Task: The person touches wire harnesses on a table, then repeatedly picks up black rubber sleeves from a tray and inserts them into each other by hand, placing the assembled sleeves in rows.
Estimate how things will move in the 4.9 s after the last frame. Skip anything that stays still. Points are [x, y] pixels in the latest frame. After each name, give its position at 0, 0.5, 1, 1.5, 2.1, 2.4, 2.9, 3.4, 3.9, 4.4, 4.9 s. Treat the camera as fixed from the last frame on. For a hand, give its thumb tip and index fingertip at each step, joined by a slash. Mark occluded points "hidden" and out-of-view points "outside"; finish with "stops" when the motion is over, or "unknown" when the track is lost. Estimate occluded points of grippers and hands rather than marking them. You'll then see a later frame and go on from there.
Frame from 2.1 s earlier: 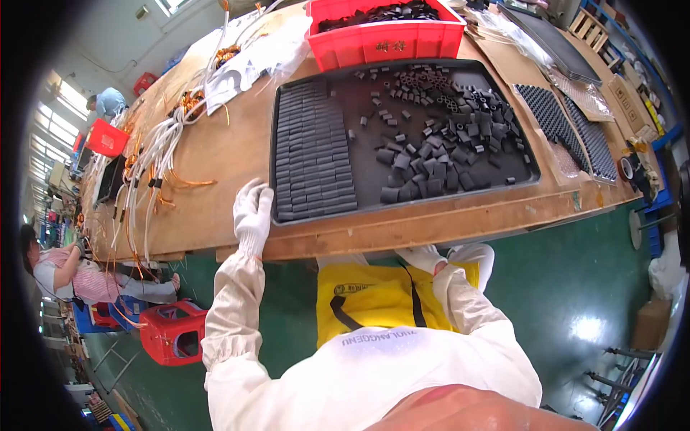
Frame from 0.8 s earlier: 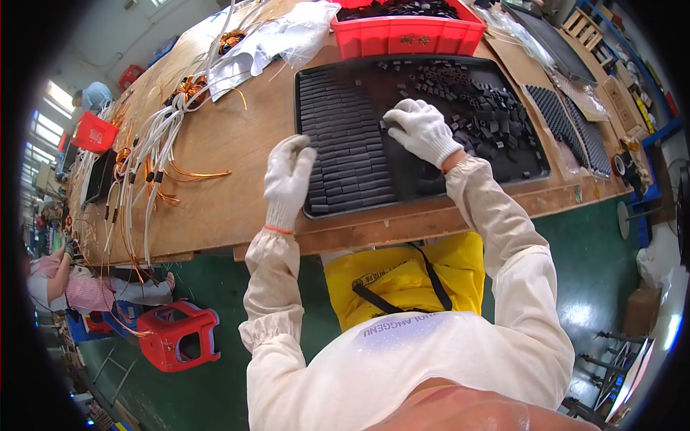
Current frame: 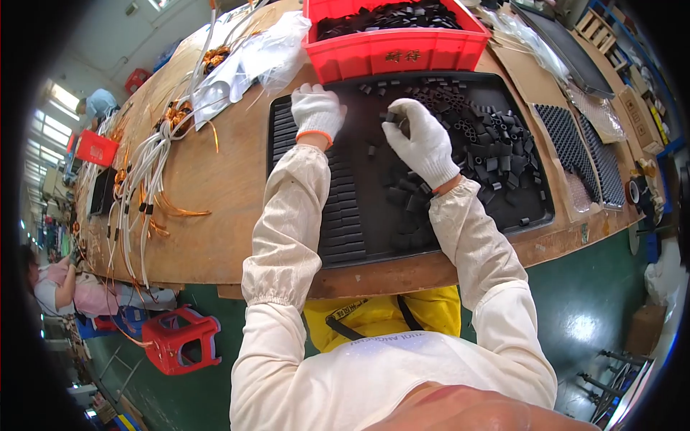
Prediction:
left hand: [342, 109]/[325, 103] [379, 102]/[375, 96] [378, 123]/[376, 115] [354, 148]/[364, 130] [366, 160]/[368, 138] [372, 165]/[367, 154] [375, 167]/[367, 161] [375, 158]/[365, 150] [367, 140]/[363, 133] [371, 135]/[374, 130] [368, 136]/[367, 128]
right hand: [388, 126]/[394, 110] [389, 123]/[397, 107] [406, 109]/[418, 98] [373, 156]/[372, 146] [378, 152]/[381, 141] [391, 145]/[394, 136] [381, 154]/[379, 141] [385, 154]/[383, 143] [384, 133]/[380, 126] [390, 124]/[381, 116] [391, 120]/[383, 101]

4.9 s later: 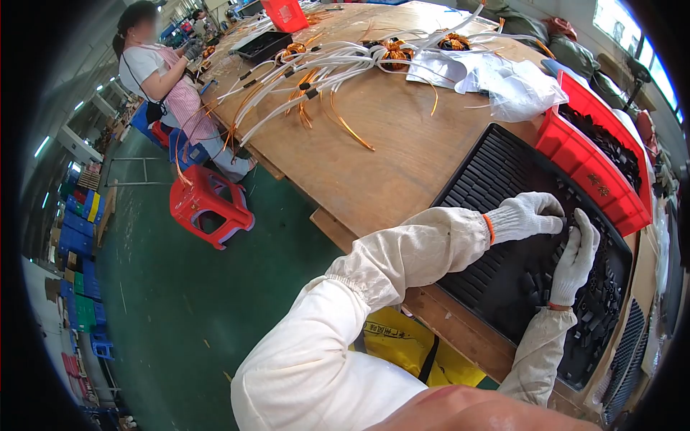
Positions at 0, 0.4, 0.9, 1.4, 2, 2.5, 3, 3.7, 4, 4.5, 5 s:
white wire harness with copper coil: [340, 71] [340, 71] [340, 71] [340, 71] [340, 71] [340, 71] [344, 75] [365, 96] [360, 94] [342, 89] [358, 88]
black rubber sleeve: [563, 219] [564, 223] [555, 217] [534, 195] [513, 254] [484, 311] stops
left hand: [559, 226]/[558, 218] [557, 228]/[557, 221] [548, 220]/[548, 211] [533, 198]/[534, 187] [484, 312]/[491, 304] [395, 150]/[391, 119] [339, 76]/[313, 55] [368, 108]/[354, 106] [361, 104]/[350, 103] [378, 109]/[369, 83] [513, 195]/[518, 172]
right hand: [576, 228]/[582, 211] [569, 230]/[573, 218] [563, 228]/[569, 219] [562, 228]/[568, 220] [553, 230]/[555, 224] [523, 282]/[523, 273] [411, 298]/[406, 288] [406, 291]/[404, 282] [407, 295]/[405, 285] [405, 304]/[402, 297] [462, 341]/[466, 336]

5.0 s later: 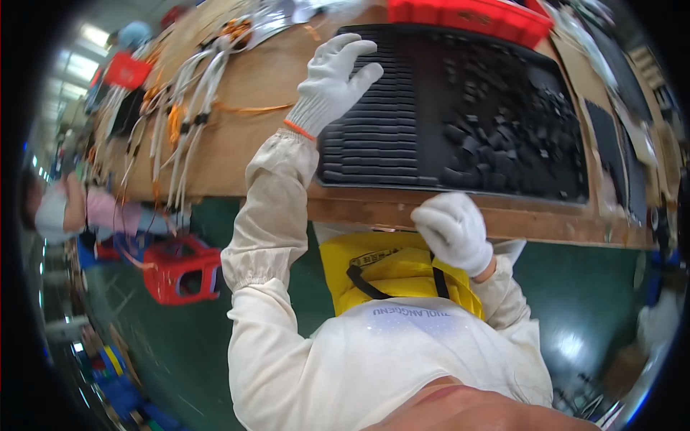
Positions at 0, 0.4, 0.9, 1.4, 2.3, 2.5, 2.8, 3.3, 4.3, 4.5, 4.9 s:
black rubber sleeve: hidden hidden hidden hidden [451, 70] [454, 73] [457, 70] [455, 64] [454, 64] [454, 67] [438, 112]
left hand: [376, 70]/[369, 49] [441, 62]/[437, 57] [452, 121]/[446, 106] [451, 123]/[446, 110] [442, 61]/[444, 59] [444, 62]/[447, 61] [457, 74]/[454, 66] [450, 68]/[448, 64] [448, 66]/[449, 67] [449, 74]/[445, 71] [416, 41]/[412, 41]
right hand: [421, 221]/[417, 213] [465, 85]/[463, 79] [457, 88]/[448, 70] [458, 90]/[453, 78] [464, 73]/[458, 57] [464, 76]/[456, 62] [465, 76]/[458, 62] [472, 64]/[470, 57] [461, 75]/[459, 61] [458, 77]/[457, 60] [439, 117]/[432, 106]

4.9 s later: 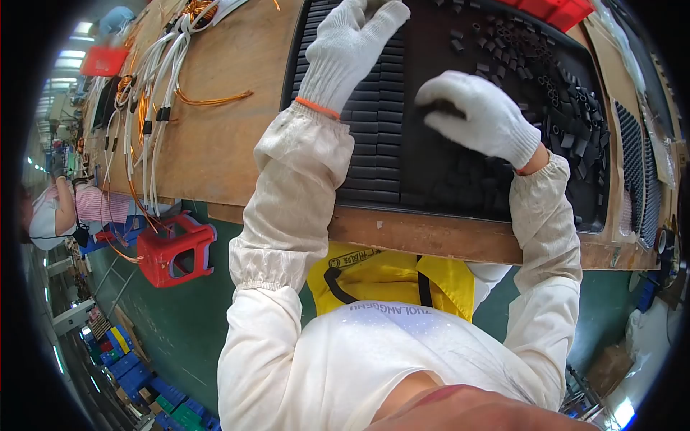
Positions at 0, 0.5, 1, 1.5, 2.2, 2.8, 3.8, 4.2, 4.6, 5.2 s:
black rubber sleeve: [433, 108] [413, 185] stops
left hand: [404, 6]/[399, 6] [419, 25]/[416, 21] [442, 74]/[436, 64] [455, 137]/[468, 119] [460, 116]/[457, 103] [447, 59]/[432, 53] [460, 60]/[455, 54] [458, 68]/[456, 59] [456, 64]/[453, 55] [454, 60]/[450, 57]
right hand: [434, 115]/[426, 98] [423, 186]/[417, 175] [485, 59]/[486, 51] [481, 86]/[483, 73] [483, 59]/[480, 50] [468, 67]/[464, 52] [484, 47]/[489, 32] [489, 48]/[490, 34] [484, 53]/[488, 38] [474, 59]/[477, 42]

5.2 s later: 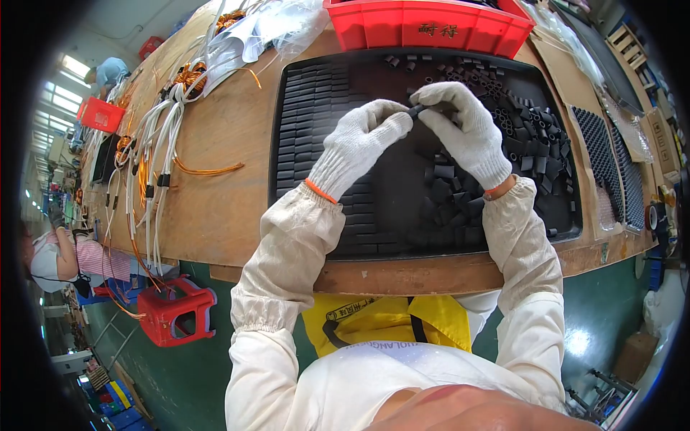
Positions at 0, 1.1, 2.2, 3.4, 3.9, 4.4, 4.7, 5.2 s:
black rubber sleeve: [414, 112] [390, 223] [386, 228] stops
left hand: [405, 121]/[404, 117] [389, 104]/[385, 100] [405, 161]/[417, 146] [405, 122]/[399, 114] [408, 116]/[406, 111] [406, 119]/[409, 117] [408, 124]/[412, 121] [409, 120]/[414, 121]
right hand: [422, 116]/[422, 100] [397, 220]/[392, 213] [436, 153]/[436, 145] [427, 122]/[424, 107] [428, 117]/[423, 107] [436, 102]/[434, 93] [434, 106]/[431, 98] [430, 107]/[424, 105]

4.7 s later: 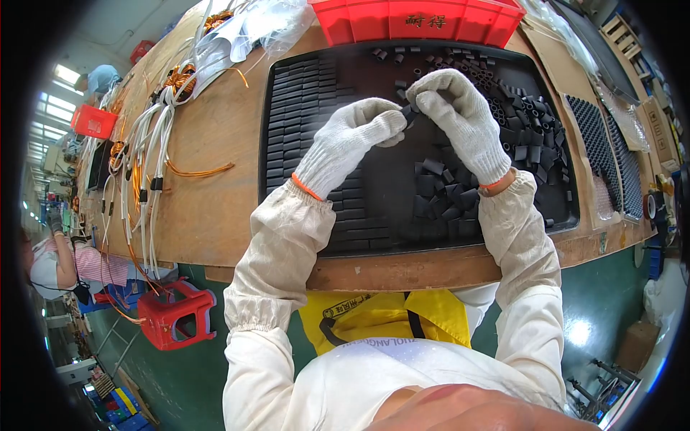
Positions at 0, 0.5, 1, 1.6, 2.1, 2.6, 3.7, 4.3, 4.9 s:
black rubber sleeve: [409, 113] [406, 109] [399, 112] [377, 205] [373, 211] stops
left hand: [395, 115]/[399, 113] [395, 112]/[401, 113] [391, 109]/[386, 102] [361, 87]/[361, 80] [398, 132]/[399, 127] [413, 181]/[433, 164] [392, 113]/[389, 87] [392, 111]/[397, 109] [394, 113]/[399, 109]
right hand: [420, 96]/[417, 89] [416, 97]/[411, 96] [406, 119]/[398, 104] [388, 205]/[379, 197] [425, 116]/[428, 105] [435, 113]/[438, 103] [413, 116]/[408, 106] [421, 97]/[419, 87] [416, 101]/[416, 91]

